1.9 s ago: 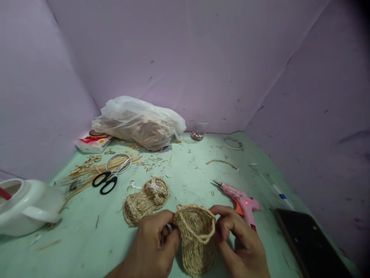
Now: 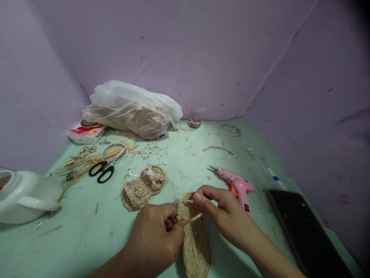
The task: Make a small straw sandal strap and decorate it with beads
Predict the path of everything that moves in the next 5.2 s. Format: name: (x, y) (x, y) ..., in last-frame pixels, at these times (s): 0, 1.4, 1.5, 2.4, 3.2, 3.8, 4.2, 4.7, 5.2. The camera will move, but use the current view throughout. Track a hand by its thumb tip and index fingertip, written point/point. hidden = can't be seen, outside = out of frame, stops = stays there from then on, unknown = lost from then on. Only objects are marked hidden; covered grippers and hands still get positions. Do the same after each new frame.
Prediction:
woven straw sandal with plain twisted strap: (195, 236) (196, 247) (196, 248) (188, 242) (181, 243) (182, 239) (182, 240) stops
left hand: (179, 223)/(171, 233) (190, 216)/(197, 220) (187, 215)/(197, 222) (178, 196)/(187, 189) (171, 204)/(173, 207) (169, 196)/(177, 200) (162, 206)/(168, 207) (164, 211)/(171, 213) (162, 207)/(172, 208)
right hand: (195, 193)/(196, 208) (199, 223)/(196, 220) (197, 224)/(195, 218) (195, 199)/(193, 204) (194, 194)/(207, 217) (198, 206)/(204, 231) (201, 207)/(207, 232) (196, 213)/(200, 231) (197, 216)/(200, 224)

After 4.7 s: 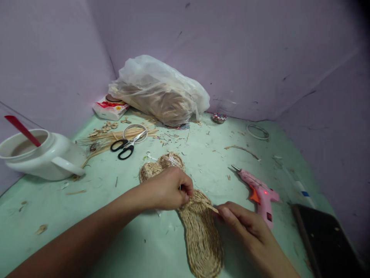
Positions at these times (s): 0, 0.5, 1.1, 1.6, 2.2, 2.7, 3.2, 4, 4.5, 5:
woven straw sandal with plain twisted strap: (201, 232) (202, 231) (202, 231) (201, 230) (201, 230) (203, 234) (229, 272) outside outside outside
left hand: (183, 199)/(189, 203) (181, 194)/(190, 197) (186, 208)/(183, 218) (183, 198)/(181, 204) (180, 196)/(187, 203) (180, 201)/(189, 201) (209, 232)/(214, 225) (210, 251)/(209, 259) (207, 249)/(208, 253) (211, 253)/(206, 259)
right hand: (219, 209)/(218, 226) (216, 211)/(216, 219) (217, 210)/(216, 218) (214, 211)/(214, 223) (214, 214)/(213, 224) (199, 200)/(198, 193) (229, 242)/(230, 251) (229, 265)/(227, 276) (225, 261)/outside (223, 252)/(220, 257)

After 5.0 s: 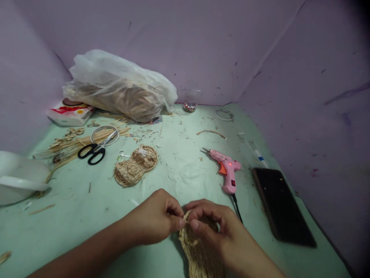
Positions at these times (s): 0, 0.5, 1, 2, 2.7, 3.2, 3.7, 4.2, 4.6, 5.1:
woven straw sandal with plain twisted strap: (199, 249) (186, 221) (188, 218) (192, 218) (192, 220) (192, 220) (190, 216) stops
left hand: (183, 226)/(181, 232) (168, 193)/(164, 199) (172, 189)/(179, 187) (185, 204)/(193, 201) (184, 199)/(187, 202) (186, 203)/(188, 206) (185, 198)/(189, 203) (186, 197)/(188, 203) (183, 197)/(186, 204) (183, 203)/(189, 192)
right hand: (191, 221)/(189, 226) (205, 203)/(197, 193) (199, 195)/(195, 198) (202, 193)/(196, 192) (194, 202)/(191, 199) (195, 201)/(192, 198) (196, 199)/(194, 198) (195, 199)/(190, 194) (193, 196)/(192, 197) (196, 197)/(195, 202)

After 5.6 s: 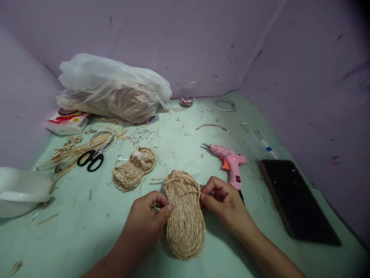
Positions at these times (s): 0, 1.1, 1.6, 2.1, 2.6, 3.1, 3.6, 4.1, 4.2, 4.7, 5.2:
left hand: (176, 205)/(170, 209) (171, 208)/(167, 214) (168, 188)/(173, 188) (171, 190)/(173, 197) (173, 191)/(174, 195) (173, 193)/(172, 198) (175, 191)/(174, 196) (165, 187)/(168, 181) (165, 187)/(167, 178) (174, 187)/(176, 192) (175, 187)/(179, 190)
right hand: (197, 196)/(207, 199) (196, 195)/(196, 187) (188, 190)/(183, 185) (184, 194)/(180, 189) (187, 201)/(189, 202) (194, 201)/(190, 203) (186, 194)/(186, 186) (185, 188)/(183, 188) (186, 188)/(184, 187) (186, 189)/(184, 188) (188, 190)/(184, 184)

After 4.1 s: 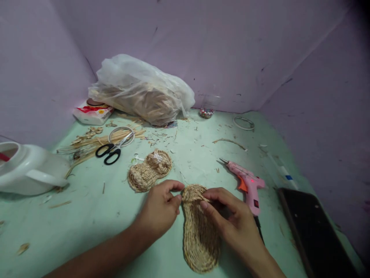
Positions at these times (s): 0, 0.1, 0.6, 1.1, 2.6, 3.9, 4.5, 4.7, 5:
woven straw sandal with plain twisted strap: (199, 228) (200, 228) (202, 228) (204, 229) (201, 226) (196, 218) (197, 220) (200, 223) (199, 220)
left hand: (181, 195)/(183, 190) (180, 196)/(182, 186) (192, 198)/(193, 204) (194, 198)/(197, 202) (193, 221)/(188, 228) (202, 215)/(194, 197) (200, 217)/(195, 200) (206, 226)/(200, 218) (180, 209)/(178, 217)
right hand: (203, 202)/(201, 201) (204, 202)/(202, 201) (205, 203)/(202, 201) (207, 204)/(202, 197) (218, 209)/(207, 197) (216, 207)/(217, 202) (218, 207)/(210, 197) (214, 203)/(208, 195) (220, 196)/(219, 188)

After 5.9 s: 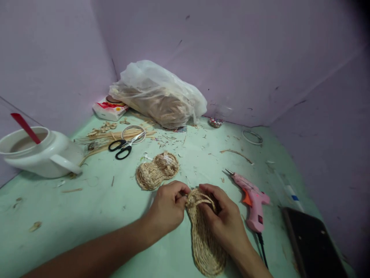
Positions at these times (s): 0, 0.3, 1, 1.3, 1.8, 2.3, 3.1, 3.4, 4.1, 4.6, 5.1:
woven straw sandal with plain twisted strap: (205, 231) (208, 236) (210, 237) (211, 243) (215, 277) outside outside outside outside (218, 250) (206, 232)
left hand: (185, 199)/(190, 199) (188, 198)/(194, 199) (192, 204)/(192, 205) (194, 208)/(197, 205) (196, 236)/(203, 240) (190, 245)/(199, 254) (188, 247)/(195, 257) (187, 249)/(194, 257) (205, 255)/(214, 266) (208, 208)/(215, 211) (205, 200)/(213, 196)
right hand: (203, 202)/(199, 188) (205, 201)/(202, 188) (211, 209)/(201, 198) (204, 220)/(203, 203) (213, 240)/(207, 246) (213, 257)/(212, 265) (210, 264)/outside (214, 259)/(218, 276) (237, 277)/(220, 261) (220, 215)/(217, 219) (215, 210)/(212, 196)

